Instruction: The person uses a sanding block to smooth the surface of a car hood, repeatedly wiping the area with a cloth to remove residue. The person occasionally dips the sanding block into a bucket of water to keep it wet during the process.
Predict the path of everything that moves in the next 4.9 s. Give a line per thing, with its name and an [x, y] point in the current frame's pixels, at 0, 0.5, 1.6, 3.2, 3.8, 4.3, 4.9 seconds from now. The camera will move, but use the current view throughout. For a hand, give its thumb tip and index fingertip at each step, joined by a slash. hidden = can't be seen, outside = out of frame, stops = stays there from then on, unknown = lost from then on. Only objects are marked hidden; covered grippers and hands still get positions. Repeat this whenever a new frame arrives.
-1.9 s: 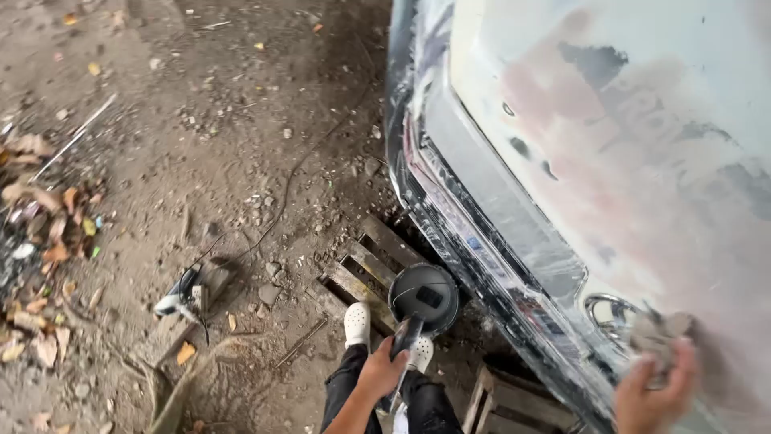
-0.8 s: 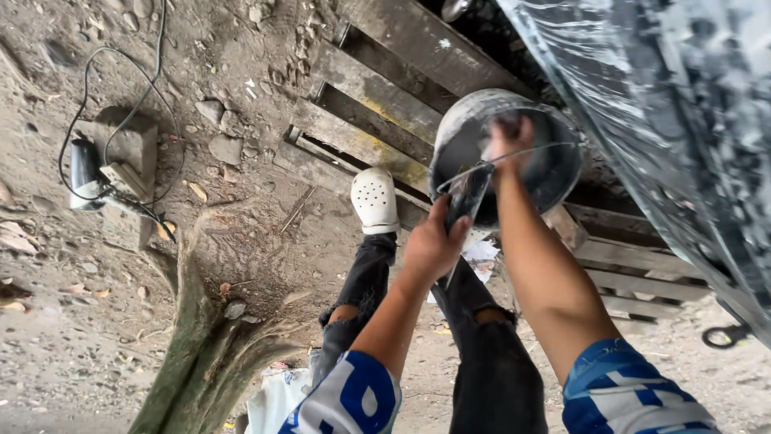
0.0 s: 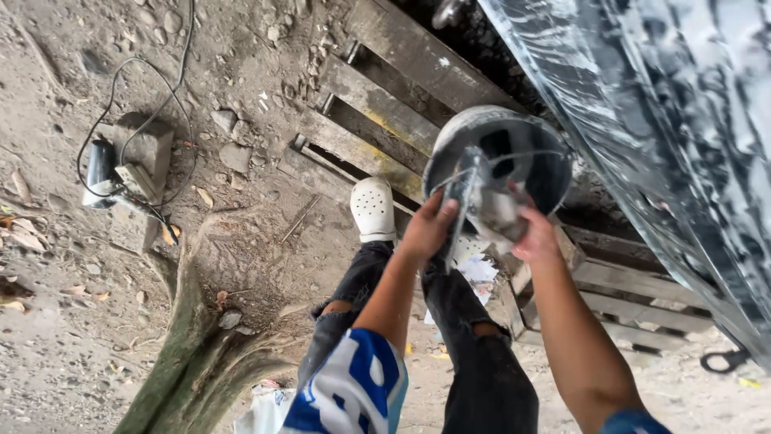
dark rectangular sanding block: [460, 203] [472, 189] [467, 195] outside outside hidden hidden
gray wet cloth: [499, 215] [485, 244] hidden hidden outside hidden hidden
left hand: [456, 203]/[443, 188] [474, 191]/[471, 201] [469, 211]/[446, 185] outside outside unknown
right hand: [516, 206]/[512, 183] [473, 247]/[485, 237] [478, 182]/[483, 167] unknown

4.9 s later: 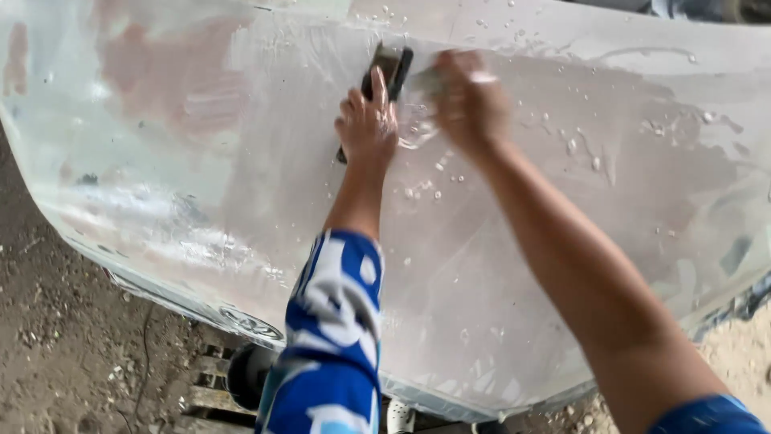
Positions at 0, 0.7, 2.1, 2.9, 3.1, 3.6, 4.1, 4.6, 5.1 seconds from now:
dark rectangular sanding block: [377, 96] [414, 153] [380, 127] [399, 147] [368, 88] [392, 117] [417, 143] [427, 153] [399, 126]
gray wet cloth: [443, 82] [529, 56] [523, 72] stops
left hand: [392, 115]/[374, 76] [428, 170]/[404, 132] [395, 141]/[370, 109] [408, 156]/[387, 117] [389, 109]/[365, 74] [406, 132]/[382, 95] [422, 159]/[410, 115] [442, 155]/[430, 117] [417, 136]/[401, 99]
right hand: [446, 79]/[435, 66] [522, 83]/[529, 53] [517, 97]/[519, 66] [519, 99]/[522, 67] [517, 99]/[520, 67] [522, 100]/[523, 68] [517, 102]/[520, 71] stops

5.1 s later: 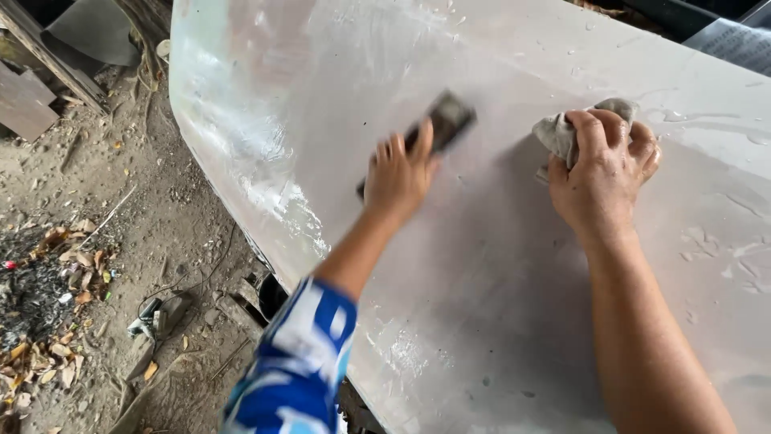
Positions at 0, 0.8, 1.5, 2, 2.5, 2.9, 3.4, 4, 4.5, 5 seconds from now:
dark rectangular sanding block: [419, 145] [422, 175] [421, 95] [436, 123] [431, 174] [412, 157] [415, 187] [419, 139] [423, 93] [424, 83]
left hand: [438, 161]/[427, 118] [441, 187]/[431, 144] [443, 113]/[426, 71] [453, 136]/[439, 91] [443, 182]/[433, 137] [425, 161]/[408, 120] [429, 192]/[416, 149] [433, 160]/[423, 115] [442, 122]/[432, 77] [443, 104]/[432, 58]

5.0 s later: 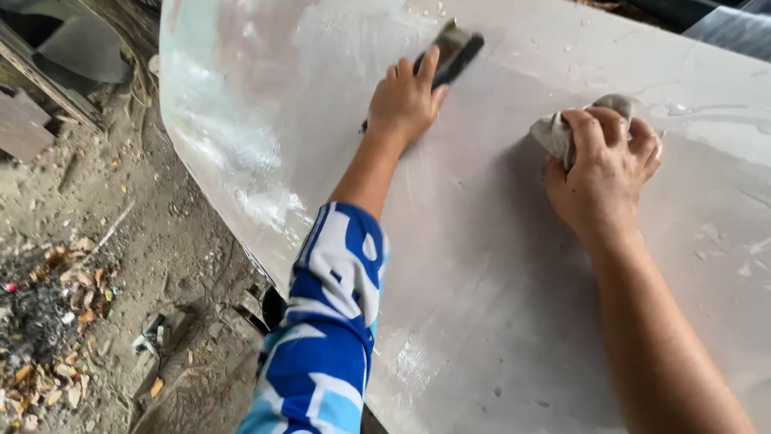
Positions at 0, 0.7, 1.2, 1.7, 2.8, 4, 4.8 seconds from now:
dark rectangular sanding block: [428, 78] [446, 164] [445, 156] [442, 124] [423, 95] [430, 107] [451, 176]
left hand: [448, 99]/[435, 52] [459, 180]/[455, 138] [457, 168]/[452, 123] [459, 141]/[450, 96] [445, 116]/[426, 71] [448, 134]/[439, 90] [462, 187]/[464, 143]

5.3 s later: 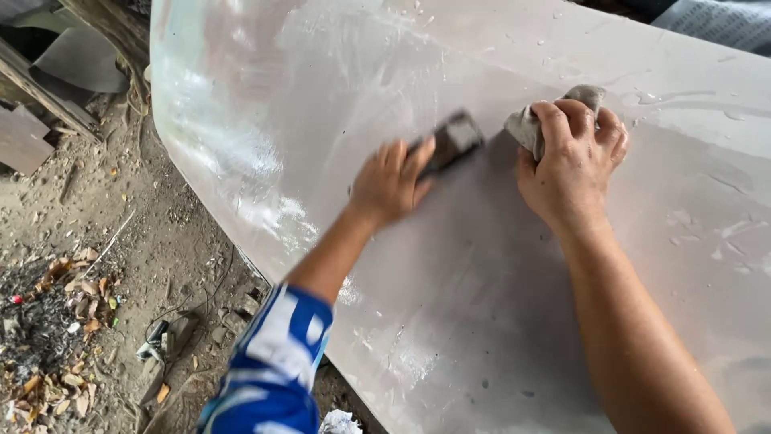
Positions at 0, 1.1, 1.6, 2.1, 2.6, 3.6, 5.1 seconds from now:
dark rectangular sanding block: [422, 160] [418, 80] [428, 82] [438, 84] [413, 92] [603, 161] [479, 112]
gray wet cloth: [549, 119] [537, 126] [542, 117] [538, 112] [527, 134] outside [534, 245]
left hand: [433, 171]/[428, 127] [438, 94]/[423, 49] [443, 105]/[433, 59] [448, 118]/[444, 70] [433, 104]/[415, 64] [439, 252]/[424, 190] [395, 205]/[353, 175]
right hand: [528, 153]/[537, 115] [530, 154]/[537, 114] [533, 154]/[538, 113] [532, 150]/[539, 112] [513, 155]/[543, 116] outside [465, 147]/[478, 98]

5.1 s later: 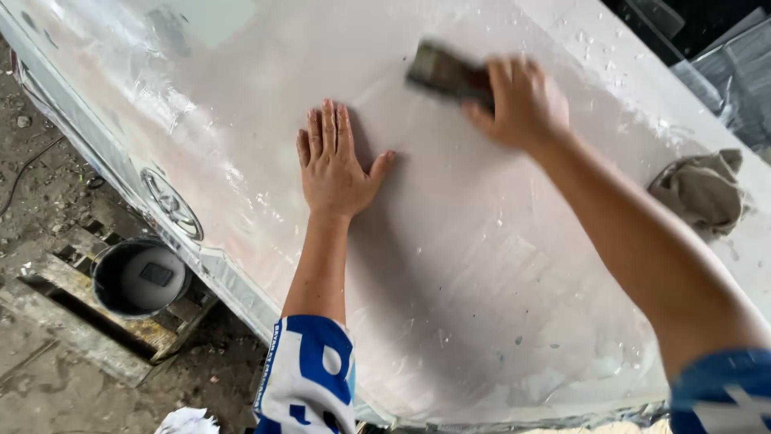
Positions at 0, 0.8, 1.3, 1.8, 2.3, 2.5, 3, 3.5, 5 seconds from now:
dark rectangular sanding block: [476, 82] [461, 100] [464, 125] [459, 114] [441, 50] [460, 110] [471, 148] [471, 140] [456, 11]
left hand: [390, 152]/[338, 106] [355, 149]/[305, 105] [354, 148]/[304, 105] [352, 148]/[301, 106] [352, 148]/[302, 106] [352, 148]/[303, 105] [352, 147]/[303, 104] [353, 149]/[304, 104] [347, 143]/[300, 103]
right hand: [469, 109]/[494, 65] [457, 123]/[471, 78] [458, 143]/[465, 96] [453, 125]/[477, 81] [431, 85]/[466, 44] [454, 122]/[477, 76] [464, 162]/[483, 109] [467, 147]/[485, 98] [433, 43]/[484, 14]

